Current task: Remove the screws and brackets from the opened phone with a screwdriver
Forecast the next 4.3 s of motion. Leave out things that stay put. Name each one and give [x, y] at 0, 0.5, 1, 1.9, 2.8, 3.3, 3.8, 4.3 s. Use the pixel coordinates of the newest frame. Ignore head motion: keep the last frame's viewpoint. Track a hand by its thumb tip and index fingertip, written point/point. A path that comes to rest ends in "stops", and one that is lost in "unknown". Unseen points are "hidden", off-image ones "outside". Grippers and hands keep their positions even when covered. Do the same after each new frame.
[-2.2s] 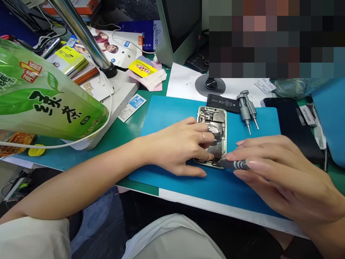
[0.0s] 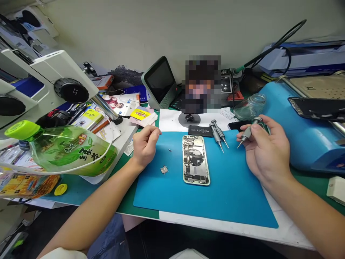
grey precision screwdriver with ringed grip: [248, 132] [246, 132] [244, 134] stops
small silver metal bracket: [164, 170] [164, 170] [164, 170] [162, 170] [163, 171] [164, 172] [170, 171] [177, 169]
left hand: [157, 130]/[160, 136] [164, 148]/[166, 148] [163, 174]/[161, 165] [160, 171]/[159, 169] [164, 171]/[163, 172] [164, 172]/[163, 174] [165, 171]/[162, 173] [178, 171]/[175, 172]
right hand: [256, 118]/[251, 116] [245, 126]/[254, 114] [238, 129]/[251, 115] [239, 131]/[248, 112] [239, 127]/[248, 115] stops

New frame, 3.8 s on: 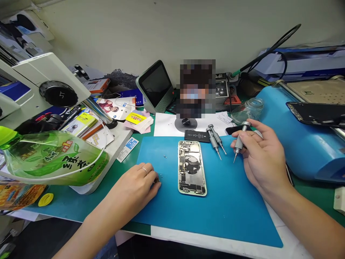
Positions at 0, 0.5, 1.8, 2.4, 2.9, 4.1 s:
grey precision screwdriver with ringed grip: [240, 140] [240, 141] [238, 141] [238, 141] [230, 145] [202, 169]
small silver metal bracket: [163, 179] [170, 178] [184, 177] [181, 177] hidden [181, 177]
left hand: [158, 179]/[156, 181] [172, 180]/[169, 181] [176, 184]/[189, 179] [178, 179]/[183, 176] [176, 180]/[186, 178] [165, 168]/[169, 171]
right hand: [237, 132]/[245, 119] [236, 133]/[244, 120] [236, 134]/[243, 120] [235, 134]/[243, 120] [225, 138]/[240, 126] [197, 166]/[201, 166]

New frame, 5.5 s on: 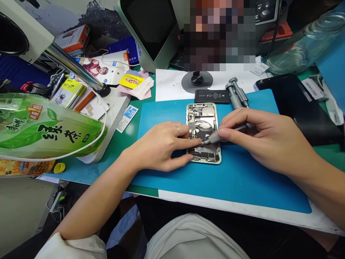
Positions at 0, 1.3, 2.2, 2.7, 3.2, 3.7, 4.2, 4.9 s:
small silver metal bracket: [192, 145] [192, 146] [192, 147] [192, 146] [192, 146] [192, 146] [193, 135] [193, 135]
left hand: [193, 154]/[202, 143] [181, 150]/[198, 146] [180, 150]/[196, 149] [179, 151]/[192, 151] [178, 152]/[190, 153] [178, 151]/[191, 151] [174, 143]/[188, 142] [218, 152]/[208, 136]
right hand: [215, 131]/[219, 131] [217, 128]/[218, 126] [215, 128]/[217, 127] [215, 127]/[218, 127] [216, 125]/[218, 125] [216, 125]/[218, 124] [220, 121]/[223, 115] [228, 128]/[234, 109]

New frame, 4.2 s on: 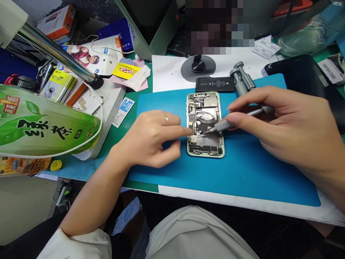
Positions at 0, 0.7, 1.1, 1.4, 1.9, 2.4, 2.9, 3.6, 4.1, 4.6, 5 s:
grey precision screwdriver with ringed grip: [229, 122] [250, 121] [261, 110] hidden [344, 73] [289, 84] [268, 41] [260, 48] stops
slim grey precision screwdriver: [247, 78] [247, 78] [247, 78] [247, 78] [247, 78] [247, 78] [247, 78] [254, 82] [283, 52] [176, 110] [166, 119]
left hand: [174, 137]/[190, 135] [224, 145]/[212, 127] [218, 133]/[213, 129] [220, 137]/[212, 136] [152, 97]/[170, 101] [140, 92]/[153, 108] [140, 90]/[151, 108] [141, 89]/[152, 108] [142, 89]/[154, 107] stops
right hand: [226, 111]/[228, 103] [236, 117]/[244, 94] unknown

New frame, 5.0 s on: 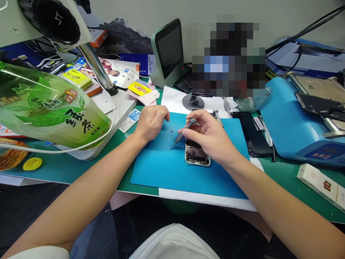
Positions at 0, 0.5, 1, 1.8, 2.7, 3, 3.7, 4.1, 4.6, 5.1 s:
slim grey precision screwdriver: [183, 132] [225, 113] [233, 117] [231, 118] [229, 117] [229, 118] [228, 120] [224, 119] [222, 120] [219, 129]
tiny silver screw: [169, 149] [201, 129] [199, 136] [198, 138] [199, 137] [198, 137] [199, 140] [197, 139] [196, 141] hidden
left hand: [165, 108]/[167, 122] [192, 134]/[190, 138] [196, 136]/[196, 138] [198, 137]/[199, 140] [197, 135]/[201, 138] [197, 135]/[201, 138] [199, 137]/[201, 140] [198, 136]/[200, 139] [199, 139]/[200, 137] [191, 142]/[194, 123]
right hand: [181, 130]/[187, 120] [223, 112]/[233, 100] [231, 119]/[245, 106] [231, 118]/[240, 107] [232, 116]/[239, 105] [232, 116]/[239, 106] [229, 116]/[238, 106] [225, 119]/[233, 102] [224, 119]/[232, 102] [214, 133]/[224, 109]

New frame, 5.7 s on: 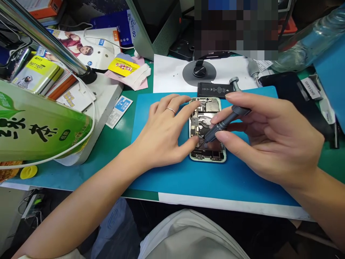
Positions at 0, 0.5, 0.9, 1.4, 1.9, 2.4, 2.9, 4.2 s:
slim grey precision screwdriver: [221, 125] [220, 126] [219, 127] [221, 132] [220, 131] [221, 130] [221, 129] [224, 124]
left hand: [196, 136]/[200, 104] [190, 129]/[198, 104] [194, 134]/[200, 105] [193, 137]/[200, 106] [191, 138]/[201, 108] [194, 140]/[202, 109] [193, 141]/[202, 110] [192, 140]/[202, 112]
right hand: [215, 136]/[230, 90] [215, 139]/[232, 93] [216, 139]/[231, 93] [217, 143]/[227, 105] [216, 143]/[221, 103] [215, 144]/[224, 103] [216, 143]/[224, 100] [218, 137]/[227, 95]

